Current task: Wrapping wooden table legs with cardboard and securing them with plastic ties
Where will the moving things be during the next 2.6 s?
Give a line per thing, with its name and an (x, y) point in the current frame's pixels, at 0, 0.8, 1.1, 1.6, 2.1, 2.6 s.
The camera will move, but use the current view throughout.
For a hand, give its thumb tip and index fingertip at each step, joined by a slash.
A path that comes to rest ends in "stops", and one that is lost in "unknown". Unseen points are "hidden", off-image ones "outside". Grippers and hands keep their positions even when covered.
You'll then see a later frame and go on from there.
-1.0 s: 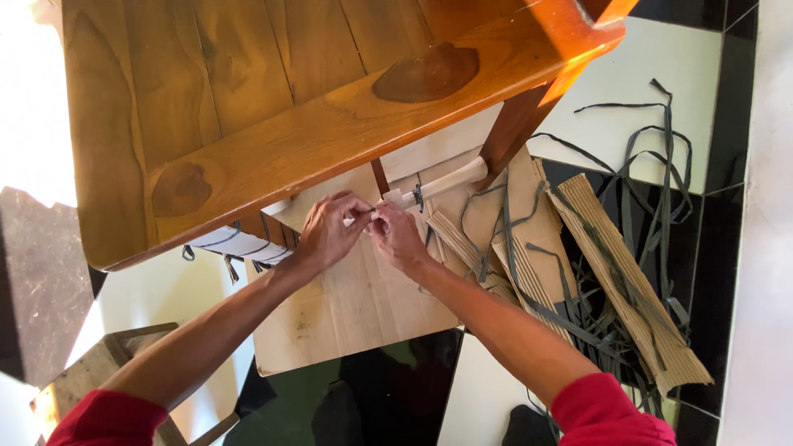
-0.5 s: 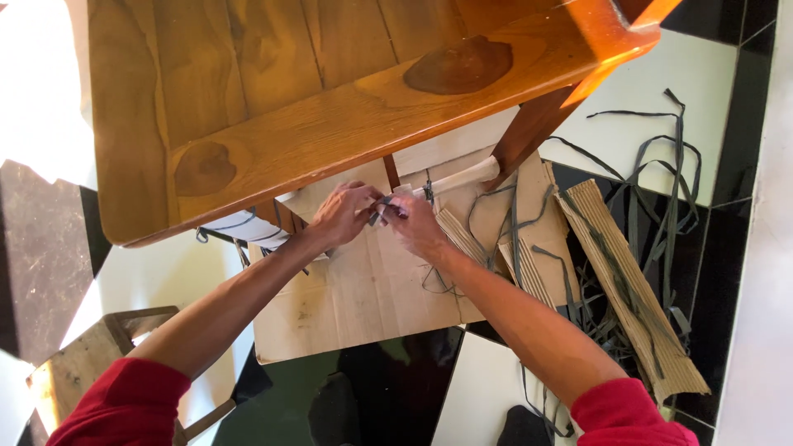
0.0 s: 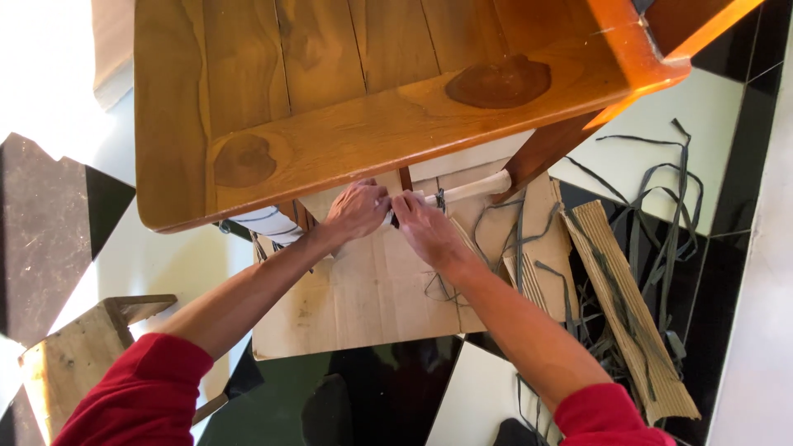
short dark gray tie strip: (393, 214) (399, 214) (403, 211) (391, 202) (408, 207) (392, 198)
left hand: (390, 198)/(383, 208) (400, 199)/(397, 206) (403, 198)/(404, 202) (388, 179)/(391, 188) (402, 208)/(401, 207) (387, 201)/(392, 196)
right hand: (405, 213)/(399, 205) (406, 212)/(402, 209) (405, 210)/(403, 210) (395, 224)/(397, 222) (402, 206)/(411, 205) (395, 203)/(397, 201)

